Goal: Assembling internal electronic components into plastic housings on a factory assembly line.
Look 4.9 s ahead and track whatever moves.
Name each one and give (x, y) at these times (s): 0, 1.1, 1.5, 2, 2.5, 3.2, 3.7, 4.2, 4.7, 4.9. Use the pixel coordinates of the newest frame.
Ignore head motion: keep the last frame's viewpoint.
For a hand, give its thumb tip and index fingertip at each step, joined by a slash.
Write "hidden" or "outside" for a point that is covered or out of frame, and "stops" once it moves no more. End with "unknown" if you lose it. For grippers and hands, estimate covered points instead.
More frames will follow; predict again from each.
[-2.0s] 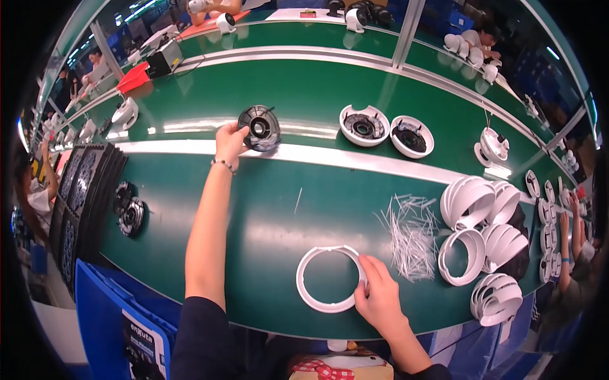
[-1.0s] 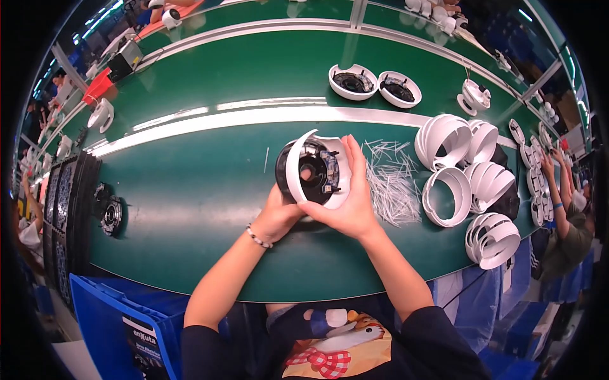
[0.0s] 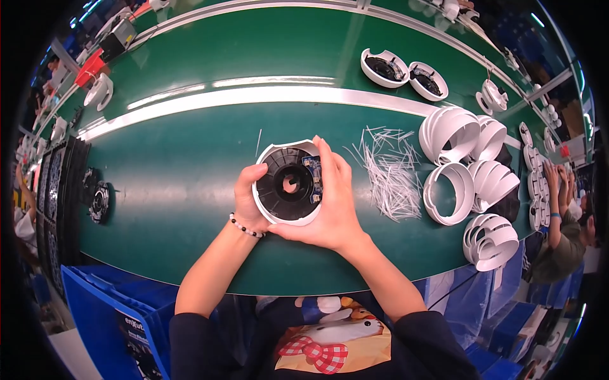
black disc with circuit board: (289, 182) (470, 91) stops
white plastic housing ring: (289, 183) (470, 91) stops
black disc with circuit board: (99, 202) (99, 202) (95, 204) (153, 179) (205, 160) (301, 170) (307, 184) stops
white plastic housing ring: (448, 194) (451, 195) (435, 197) (298, 224) (292, 224) (306, 166) (319, 181) (313, 174) (310, 178) (310, 181)
left hand: (263, 164)/(302, 150) (202, 57)/(194, 53) (105, 199)/(89, 199) (161, 181)/(143, 187) (198, 148)/(196, 145) (269, 151)/(303, 144) (279, 157)/(315, 154) (278, 161)/(308, 154) (278, 158)/(314, 148) (278, 154)/(315, 148)
right hand: (277, 227)/(324, 138) (436, 213)/(443, 213) (427, 228)/(423, 230) (294, 269)/(288, 233) (300, 267)/(273, 190) (292, 213)/(347, 140) (329, 231)/(331, 144) (302, 215)/(339, 147) (303, 231)/(340, 142) (298, 230)/(337, 141)

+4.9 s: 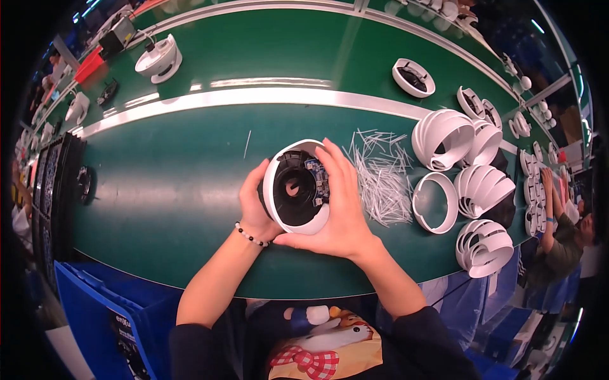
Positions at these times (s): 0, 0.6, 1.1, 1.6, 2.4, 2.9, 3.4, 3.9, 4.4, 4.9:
black disc with circuit board: (293, 188) (293, 182) (316, 136) (352, 78) (388, 74) stops
white plastic housing ring: (299, 187) (294, 182) (317, 136) (356, 78) (388, 74) stops
black disc with circuit board: (85, 184) (85, 184) (85, 184) (85, 184) (102, 172) (155, 199) (190, 172) (320, 155) (299, 186) (298, 195)
white plastic housing ring: (435, 202) (435, 202) (435, 202) (437, 205) (299, 225) (319, 211) (311, 214) (350, 157) (302, 183) (329, 181)
left hand: (264, 160)/(302, 154) (277, 187)/(299, 148) (295, 114)/(317, 115) (331, 55)/(322, 60) (113, 186)/(114, 170) (143, 182)/(147, 166) (183, 163)/(181, 153) (304, 154)/(291, 127) (251, 147)/(297, 151) (266, 161)/(306, 155)
right hand: (283, 237)/(323, 147) (270, 225)/(333, 148) (328, 219)/(403, 158) (427, 233)/(431, 229) (304, 273)/(300, 261) (314, 252)/(312, 230) (312, 247)/(325, 168) (335, 179)/(376, 134) (279, 232)/(334, 148) (317, 231)/(354, 138)

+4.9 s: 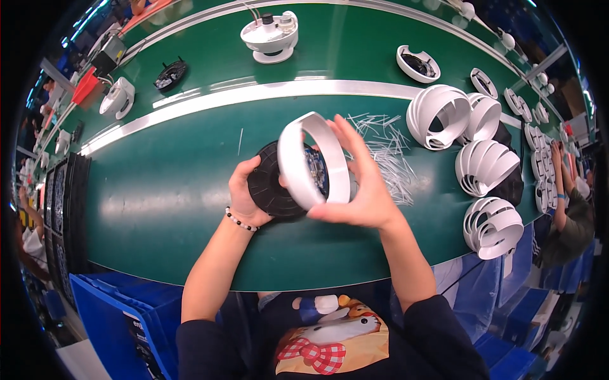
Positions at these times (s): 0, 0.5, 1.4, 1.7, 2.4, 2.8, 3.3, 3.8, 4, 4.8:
black disc with circuit board: (284, 180) (285, 171) (282, 182) (282, 179) (294, 74) (305, 45) stops
white plastic housing ring: (314, 163) (292, 175) (285, 181) (283, 178) (296, 74) (305, 45) stops
black disc with circuit board: (171, 75) (171, 75) (171, 75) (171, 75) (171, 75) (171, 75) (224, 68) (166, 153) stops
left hand: (255, 151)/(296, 142) (250, 146)/(281, 124) (236, 153)/(303, 140) (264, 167)/(299, 136) (262, 64)/(280, 64) (276, 31)/(262, 26) (234, 87)/(227, 83) (119, 205)/(104, 192) (107, 328)/(106, 327) (120, 288)/(118, 283)
right hand: (307, 215)/(339, 120) (281, 221)/(330, 135) (281, 228)/(317, 126) (270, 216)/(314, 125) (292, 192)/(336, 122) (288, 201)/(303, 146) (289, 201)/(291, 156) (286, 197)/(273, 164) (295, 179)/(283, 150) (265, 209)/(256, 183)

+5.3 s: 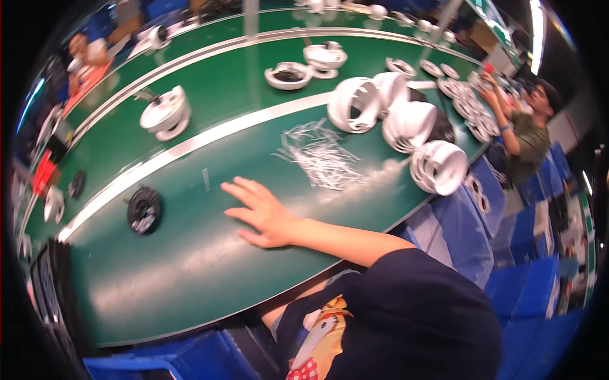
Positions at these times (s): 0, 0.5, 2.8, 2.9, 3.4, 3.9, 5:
black disc with circuit board: hidden hidden outside outside (143, 248) (175, 217) (175, 217)
black disc with circuit board: hidden hidden outside outside (139, 303) (158, 280) (158, 280)
right hand: (243, 232)/(231, 214) (250, 232)/(237, 213) (271, 212)/(255, 195) (271, 214)/(256, 198) (270, 224)/(257, 205) (269, 218)/(253, 201) (271, 203)/(259, 190)

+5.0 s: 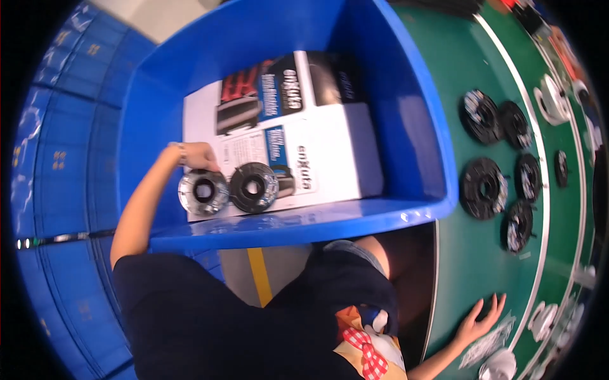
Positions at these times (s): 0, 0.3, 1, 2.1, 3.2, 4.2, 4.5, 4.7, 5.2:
black disc with circuit board: (204, 192) (226, 183) (222, 41) (461, 83) stops
black disc with circuit board: (253, 187) (253, 187) (255, 26) (489, 77) stops
black disc with circuit board: (561, 168) (561, 168) (561, 168) (561, 168) (540, 219) (527, 267) (525, 272) (525, 266) (507, 293)
white plastic housing ring: hidden hidden hidden hidden (504, 371) (504, 371) (469, 313) (488, 310) (511, 299)
left hand: (216, 172)/(210, 172) (234, 155)/(222, 161) outside/(213, 6) (389, 18)/(380, 17) (552, 229)/(552, 215) (527, 255)/(540, 237) (521, 265)/(536, 246) (519, 262)/(533, 245) (529, 269)/(525, 286)
right hand: (484, 302)/(496, 295) (480, 299)/(493, 293) (471, 302)/(488, 295) (462, 307)/(484, 299) (486, 379)/(497, 377) (473, 339)/(498, 346) (454, 328)/(500, 304) (478, 321)/(523, 315) (493, 294)/(525, 305)

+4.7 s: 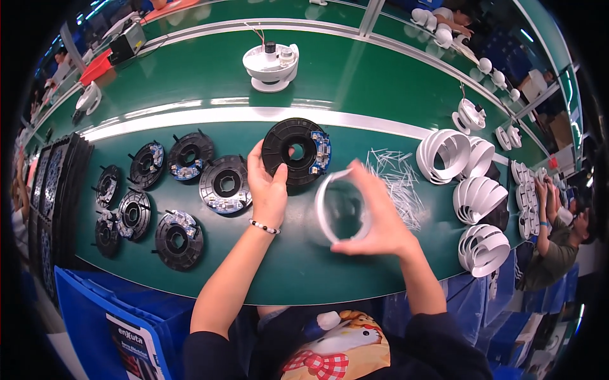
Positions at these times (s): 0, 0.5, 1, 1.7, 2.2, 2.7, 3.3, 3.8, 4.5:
black disc with circuit board: (226, 184) (226, 184) (226, 184) (226, 184) (226, 184) (226, 184) (226, 184) (226, 184) (260, 185)
black disc with circuit board: (296, 152) (319, 192) (324, 194) (323, 204) (305, 163) (262, 74) (331, 76) stops
white plastic housing ring: (344, 208) (322, 190) (319, 195) (322, 202) (307, 160) (261, 73) (331, 76) stops
white plastic housing ring: (446, 155) (446, 155) (446, 155) (446, 155) (446, 155) (446, 155) (445, 155) (426, 210) (322, 216)
left hand: (287, 166)/(272, 140) (286, 161)/(317, 157) (290, 164)/(329, 160) (287, 175)/(319, 171) (274, 150)/(294, 145) (244, 65)/(246, 69) (234, 114)/(214, 100) (226, 127)/(216, 110) (253, 172)/(240, 151)
right hand: (339, 243)/(354, 166) (305, 224)/(347, 155) (310, 232)/(350, 158) (309, 239)/(329, 168) (298, 220)/(342, 165) (428, 167)/(434, 151) (456, 135)/(458, 131) (445, 173)/(445, 170) (350, 210)/(357, 201)

